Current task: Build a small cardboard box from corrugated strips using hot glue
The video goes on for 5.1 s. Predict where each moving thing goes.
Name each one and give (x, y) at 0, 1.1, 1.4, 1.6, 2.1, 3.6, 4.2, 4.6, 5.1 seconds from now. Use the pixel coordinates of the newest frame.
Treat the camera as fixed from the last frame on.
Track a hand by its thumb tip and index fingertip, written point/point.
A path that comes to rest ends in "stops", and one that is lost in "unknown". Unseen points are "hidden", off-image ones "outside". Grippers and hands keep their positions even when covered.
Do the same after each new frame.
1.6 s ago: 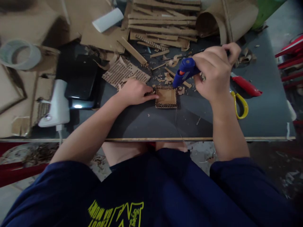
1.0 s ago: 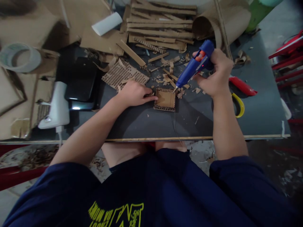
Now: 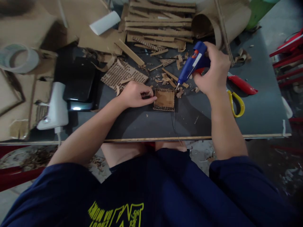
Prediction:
blue hot glue gun: (194, 62) (194, 63) (200, 55) (195, 58) (190, 63) stops
short corrugated cardboard strip: (146, 96) (148, 97) (147, 96) (145, 90) (153, 80) (160, 85) stops
left hand: (156, 98)/(150, 98) (157, 102)/(154, 100) (156, 100)/(153, 100) (154, 95)/(153, 93) (149, 86)/(150, 72) (155, 85)/(156, 86) (154, 86)/(157, 87) (154, 87)/(155, 87) (151, 90)/(155, 88)
right hand: (193, 73)/(193, 44) (194, 71)/(195, 44) (194, 67)/(199, 50) (190, 67)/(195, 65) (187, 65)/(196, 48) (166, 83)/(163, 86) stops

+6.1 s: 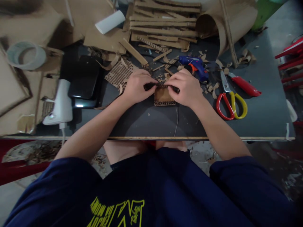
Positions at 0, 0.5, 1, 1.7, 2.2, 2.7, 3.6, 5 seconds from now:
left hand: (155, 86)/(158, 83) (155, 85)/(157, 84) (155, 83)/(158, 81) (155, 84)/(158, 83) (154, 85)/(156, 84) (154, 84)/(158, 84) (159, 86)/(159, 80) (161, 89)/(160, 88)
right hand: (169, 86)/(163, 86) (167, 90)/(160, 88) (179, 79)/(171, 79) (172, 87)/(165, 86) (170, 89)/(161, 85) (165, 94)/(158, 88) (173, 86)/(168, 84) (167, 89)/(165, 89)

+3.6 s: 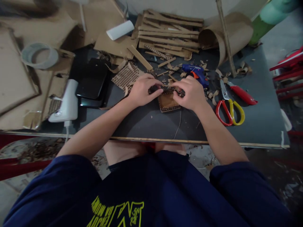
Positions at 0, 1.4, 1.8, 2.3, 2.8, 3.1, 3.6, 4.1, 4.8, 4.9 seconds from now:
blue hot glue gun: (196, 72) (196, 72) (196, 72) (196, 72) (196, 72) (195, 71) (194, 72) (201, 59) (197, 71) (199, 70)
left hand: (162, 90)/(163, 85) (164, 94)/(163, 92) (165, 96)/(165, 88) (162, 116)/(169, 90) (163, 113)/(169, 85) (163, 111)/(169, 84) (162, 113)/(169, 87) (162, 113)/(169, 88) (160, 114)/(167, 84) (160, 113)/(167, 85)
right hand: (176, 92)/(171, 89) (169, 93)/(167, 94) (172, 94)/(169, 90) (174, 92)/(169, 93) (182, 80)/(176, 81) (193, 71)/(201, 68) (191, 76)/(197, 81) (197, 66)/(201, 73) (192, 78)/(196, 65) (193, 77)/(197, 63)

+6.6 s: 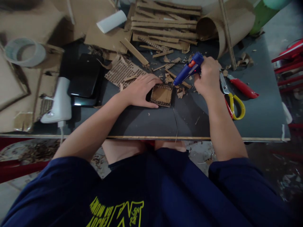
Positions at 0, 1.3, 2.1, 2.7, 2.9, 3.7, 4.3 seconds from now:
blue hot glue gun: (190, 67) (198, 60) (192, 64) stops
small cardboard box: (161, 95) (162, 95) (163, 89) stops
short corrugated cardboard strip: (163, 86) (163, 86) (166, 78) stops
left hand: (159, 109)/(164, 83) (159, 109)/(164, 83) (158, 104)/(160, 73) (158, 102)/(161, 73) stops
right hand: (190, 73)/(188, 63) (195, 67)/(205, 45) (181, 73)/(183, 63) (170, 84)/(171, 72) (170, 83)/(171, 72) (172, 80)/(172, 72) (173, 82)/(170, 76)

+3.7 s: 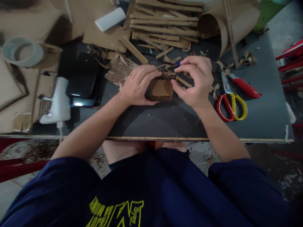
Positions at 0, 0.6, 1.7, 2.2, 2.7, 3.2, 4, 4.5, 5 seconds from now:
blue hot glue gun: (181, 64) (181, 64) (181, 64) (181, 64) (181, 64) (181, 64) (181, 64) (181, 64) (193, 64)
small cardboard box: (161, 87) (163, 88) (162, 86) (162, 88) (163, 87) (166, 89) (167, 89) (168, 90) (170, 98)
short corrugated cardboard strip: (165, 76) (166, 77) (164, 74) (164, 76) (165, 75) (167, 77) hidden hidden (173, 88)
left hand: (157, 102)/(161, 73) (158, 101)/(163, 73) (160, 103)/(161, 71) (159, 103)/(162, 72) (160, 103)/(159, 65) (166, 104)/(165, 69) (166, 105)/(168, 72) (166, 108)/(168, 72) (163, 113)/(169, 81)
right hand: (173, 80)/(172, 71) (173, 82)/(170, 75) (172, 81)/(170, 67) (173, 79)/(169, 68) (173, 80)/(171, 68) (167, 82)/(166, 75) (168, 81)/(168, 77) (168, 83)/(167, 79) (189, 66)/(201, 60)

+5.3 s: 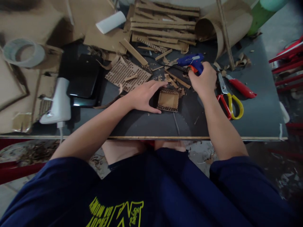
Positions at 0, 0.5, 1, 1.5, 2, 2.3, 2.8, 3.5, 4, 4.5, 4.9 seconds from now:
blue hot glue gun: (193, 61) (199, 53) (191, 58) (191, 58) (189, 59) (190, 58) (189, 57) (192, 57) (188, 59) stops
small cardboard box: (169, 100) (168, 89) (166, 83) (166, 83) (166, 83) (166, 83) (166, 82) stops
short corrugated cardboard strip: (170, 91) (168, 79) (166, 73) (166, 72) (166, 73) (166, 72) (165, 72) stops
left hand: (161, 114)/(170, 83) (161, 106)/(162, 69) (160, 99)/(157, 63) (160, 98)/(158, 64) (159, 98)/(157, 66) (159, 98)/(158, 67) (159, 97)/(158, 67) (159, 97)/(155, 67) stops
right hand: (188, 68)/(196, 67) (191, 64)/(200, 57) (183, 70)/(196, 51) (186, 70)/(195, 52) (186, 71)/(194, 54) (187, 70)/(195, 51) (184, 71)/(192, 53) (185, 70)/(196, 53) (186, 69)/(192, 54) (189, 70)/(192, 53) (190, 69)/(194, 54)

